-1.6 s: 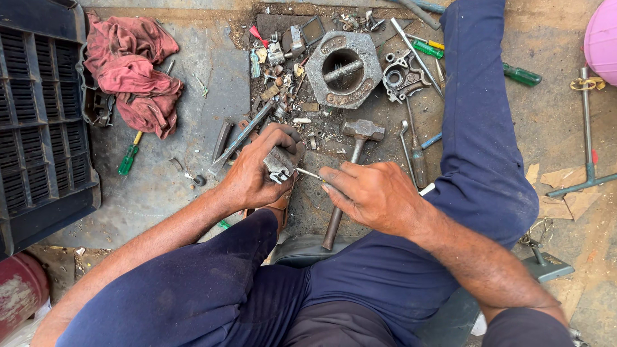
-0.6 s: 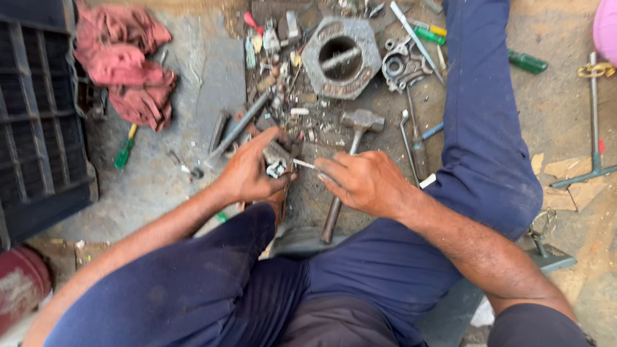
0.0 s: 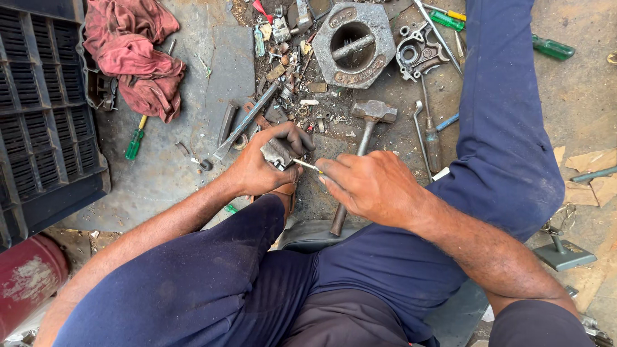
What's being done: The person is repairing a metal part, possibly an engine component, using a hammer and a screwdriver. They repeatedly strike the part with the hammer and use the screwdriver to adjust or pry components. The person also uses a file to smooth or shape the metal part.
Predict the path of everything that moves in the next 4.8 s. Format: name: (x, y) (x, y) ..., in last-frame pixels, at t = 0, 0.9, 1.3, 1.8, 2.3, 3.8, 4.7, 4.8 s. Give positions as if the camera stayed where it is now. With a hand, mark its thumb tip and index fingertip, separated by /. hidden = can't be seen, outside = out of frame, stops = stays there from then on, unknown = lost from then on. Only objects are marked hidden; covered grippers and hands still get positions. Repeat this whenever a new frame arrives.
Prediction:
grey cast metal engine part: (278, 154) (270, 161) (273, 169) (267, 157) (269, 158) (277, 164) stops
small green-handled screwdriver: (310, 166) (307, 173) (308, 181) (313, 172) (310, 165) (311, 174) (319, 171) (315, 167)
left hand: (301, 170)/(295, 156) (300, 163)/(283, 158) (293, 181)/(285, 169) (294, 180)/(291, 167) (299, 180)/(292, 163) (301, 168)/(287, 159) (301, 173)/(291, 158) (303, 168)/(296, 154)
right hand: (325, 184)/(321, 163) (323, 193)/(318, 171) (329, 199)/(321, 179) (337, 193)/(329, 169) (329, 183)/(325, 162) (332, 196)/(324, 170) (342, 188)/(333, 167) (335, 180)/(331, 164)

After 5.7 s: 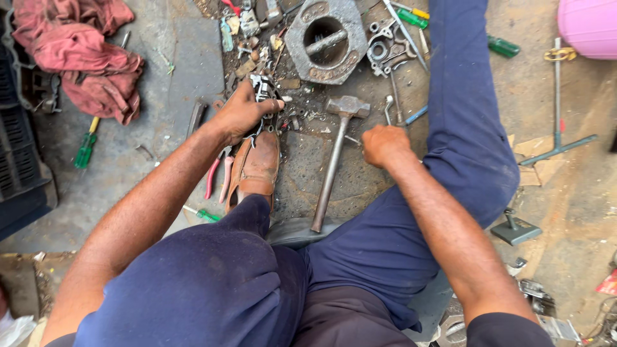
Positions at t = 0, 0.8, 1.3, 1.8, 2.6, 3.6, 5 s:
grey cast metal engine part: (263, 92) (344, 38) (350, 38) (352, 47) (348, 56) (336, 30) (336, 30)
small green-handled screwdriver: (355, 141) (381, 172) stops
long steel chisel: hidden hidden hidden hidden hidden (240, 105) (364, 5)
left hand: (281, 103)/(270, 91) (349, 60)/(342, 21) (349, 79)/(346, 21) (339, 88)/(355, 27) (329, 89)/(353, 36) (229, 117)/(227, 107) (359, 2)/outside
right hand: (371, 150)/(374, 143) (352, 147)/(362, 136) (349, 145)/(358, 134) (349, 144)/(356, 134) (348, 142)/(355, 127) (345, 141)/(353, 128) (342, 141)/(348, 131)

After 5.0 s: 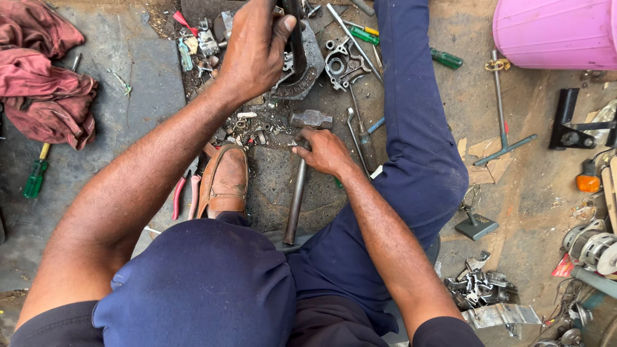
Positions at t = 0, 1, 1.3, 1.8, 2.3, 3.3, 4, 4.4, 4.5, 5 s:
steel-handled sledge hammer: (303, 166) (303, 166) (303, 166) (303, 166) (303, 166) (303, 166) (303, 166) (303, 166) (303, 166) (295, 156)
long steel chisel: (292, 24) (319, 19) (327, 19) hidden hidden (318, 25) hidden hidden hidden (337, 35)
left hand: (291, 18)/outside (317, 30)/(317, 19) (325, 30)/(325, 21) (330, 27)/(329, 25) (323, 27)/(321, 26) (316, 36)/(316, 28) (311, 17)/(304, 31) (318, 22)/(309, 34) (324, 24)/(316, 31) (355, 48)/(342, 31)
right hand: (295, 152)/(300, 141) (292, 154)/(298, 141) (290, 154)/(296, 141) (287, 154)/(292, 140) (285, 153)/(291, 139) (286, 153)/(291, 139) (291, 154)/(300, 141) (288, 153)/(293, 138) (288, 153)/(293, 138) (280, 167)/(294, 172)

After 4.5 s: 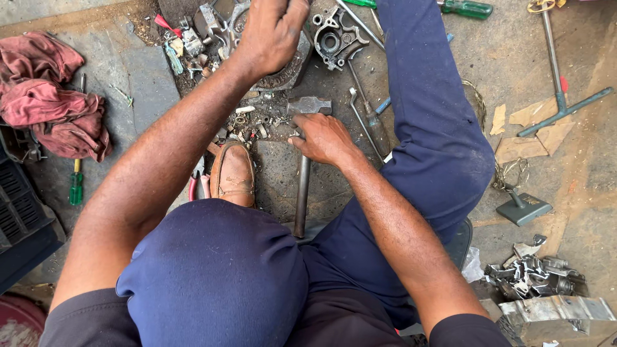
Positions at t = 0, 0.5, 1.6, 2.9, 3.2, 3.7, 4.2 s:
grey cast metal engine part: (226, 29) (226, 29) (226, 29) (226, 29) (226, 29) (245, 44) (276, 41)
steel-handled sledge hammer: (305, 159) (304, 144) (381, 104) (282, 153) (255, 144) stops
long steel chisel: hidden (311, 9) (327, 55) (157, 138) (156, 138) (153, 136) (160, 123)
left hand: outside/(298, 7) (329, 20)/(320, 3) (329, 71)/(332, 46) (180, 126)/(171, 143) (177, 125)/(168, 140) (175, 125)/(167, 139) (186, 113)/(174, 127)
right hand: (291, 142)/(296, 127) (291, 156)/(307, 161) (377, 146)/(407, 147) (286, 168)/(304, 157) (289, 116)/(306, 109) (298, 53)/(279, 19) (324, 46)/(288, 12)

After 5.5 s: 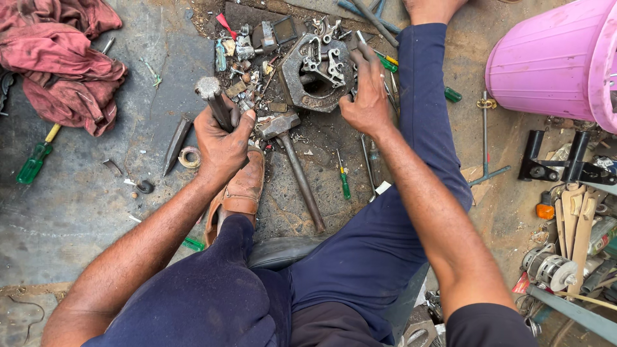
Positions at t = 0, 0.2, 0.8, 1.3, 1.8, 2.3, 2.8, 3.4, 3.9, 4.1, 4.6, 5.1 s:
grey cast metal engine part: (325, 62) (325, 62) (311, 65) (320, 56) (320, 56) (320, 56) (320, 56) (320, 56) (320, 56) (320, 56) (320, 56) (351, 107)
steel-handled sledge hammer: (293, 160) (293, 160) (293, 160) (293, 160) (293, 160) (293, 160) (293, 160) (277, 148) stops
long steel chisel: (221, 112) (222, 110) (226, 108) (244, 102) (343, 35) (363, 41) (366, 51) (369, 68) (334, 29) (329, 25) (267, 70) (230, 186)
left hand: (250, 112)/(235, 123) (251, 112)/(237, 121) (255, 110)/(242, 123) (274, 107)/(258, 120) (363, 56)/(341, 62) (376, 62)/(355, 61) (375, 71)/(353, 66) (376, 81)/(361, 80) (355, 41)/(324, 52) (350, 36)/(324, 49) (300, 75)/(283, 90) (257, 179)/(240, 188)
right hand: (352, 97)/(355, 51) (332, 97)/(348, 62) (310, 97)/(328, 76) (311, 106)/(338, 83) (325, 136)/(343, 118) (326, 137)/(342, 119) (324, 138)/(340, 119) (273, 183)/(292, 169) (286, 160)/(301, 155) (316, 105)/(330, 77) (305, 65)/(308, 48) (289, 83)/(297, 52)

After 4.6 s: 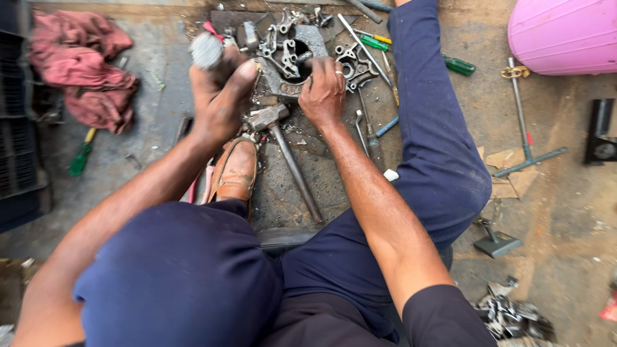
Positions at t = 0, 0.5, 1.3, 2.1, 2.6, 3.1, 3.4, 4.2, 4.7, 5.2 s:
grey cast metal engine part: (281, 52) (321, 96) (325, 108) (322, 108) (323, 111) (324, 106) (328, 105) (323, 107) (327, 106) hidden
long steel chisel: (220, 66) (194, 167) (222, 106) (162, 129) (194, 125) (221, 104) (201, 104) (287, 70) (306, 62) hidden
left hand: (248, 66)/(244, 84) (221, 162)/(209, 172) (255, 108)/(228, 130) (204, 130)/(183, 159) (240, 118)/(199, 146) (269, 109)/(229, 142) (249, 106)/(214, 139) unknown
right hand: (310, 75)/(310, 59) (298, 94)/(300, 64) (299, 92)/(288, 67) (297, 91)/(290, 72) (299, 99)/(289, 76) (299, 95)/(291, 71) (302, 98)/(291, 73) (309, 92)/(292, 78) (311, 94)/(294, 78) (321, 82)/(329, 62)

